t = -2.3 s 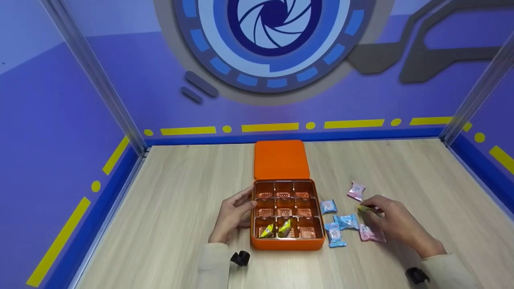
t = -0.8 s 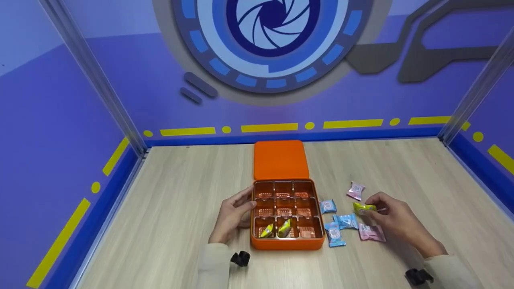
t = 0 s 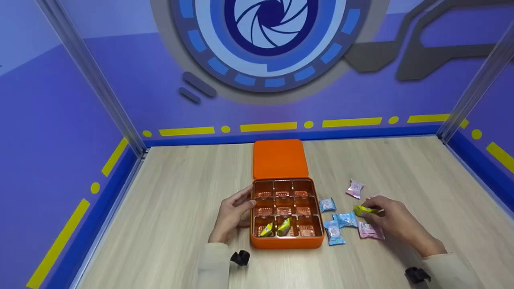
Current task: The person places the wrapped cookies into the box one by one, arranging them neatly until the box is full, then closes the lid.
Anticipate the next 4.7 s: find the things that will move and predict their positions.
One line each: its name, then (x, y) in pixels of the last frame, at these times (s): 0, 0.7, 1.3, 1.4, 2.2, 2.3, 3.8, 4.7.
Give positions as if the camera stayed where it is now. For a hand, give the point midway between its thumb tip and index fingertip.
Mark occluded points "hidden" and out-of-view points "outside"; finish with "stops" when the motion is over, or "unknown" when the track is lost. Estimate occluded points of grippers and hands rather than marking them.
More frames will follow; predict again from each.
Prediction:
yellow wrapped cookie: (365, 210) (362, 208) (359, 206) (357, 206) (345, 205) (344, 205) (322, 213) (316, 217)
right hand: (365, 215) (363, 214) (361, 211) (360, 211) (347, 210) (346, 211) (326, 216) (319, 220)

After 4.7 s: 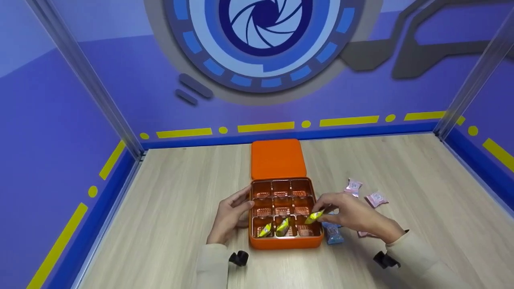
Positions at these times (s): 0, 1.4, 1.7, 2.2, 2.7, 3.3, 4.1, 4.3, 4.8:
yellow wrapped cookie: (314, 217) (309, 225) (309, 227) stops
right hand: (318, 220) (314, 224) (314, 224) (315, 226) (314, 222) (321, 208) (330, 199) (331, 199) (326, 206)

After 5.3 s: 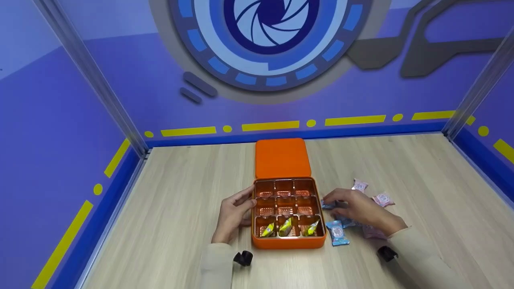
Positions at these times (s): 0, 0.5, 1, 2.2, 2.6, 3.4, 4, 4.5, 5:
blue wrapped cookie: (328, 206) (328, 204) (330, 202) (333, 198) (332, 198) (332, 191) (330, 187) (325, 189) (319, 190)
right hand: (330, 210) (330, 209) (333, 206) (336, 202) (336, 202) (337, 196) (336, 192) (330, 193) (324, 194)

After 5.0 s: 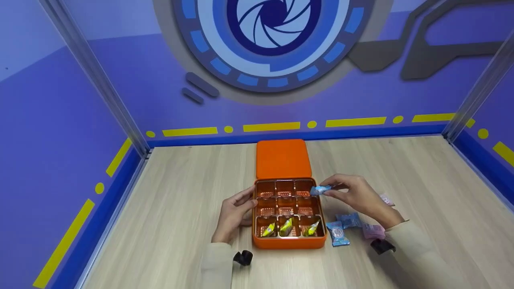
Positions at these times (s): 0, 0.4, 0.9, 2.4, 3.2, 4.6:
blue wrapped cookie: (320, 190) (313, 191) (304, 191) (283, 194) (273, 197) (267, 207)
right hand: (325, 194) (318, 194) (309, 194) (287, 195) (276, 199) (270, 208)

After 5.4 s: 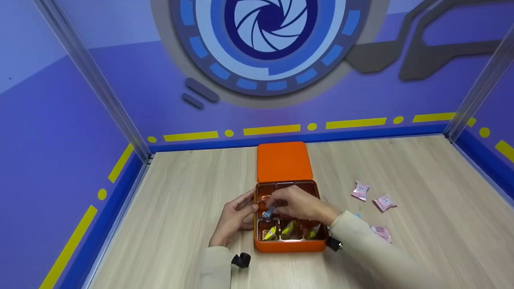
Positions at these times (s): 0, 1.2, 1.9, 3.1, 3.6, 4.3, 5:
right hand: (273, 212) (290, 206) (303, 206) (324, 208) (335, 213) (344, 225) (347, 226)

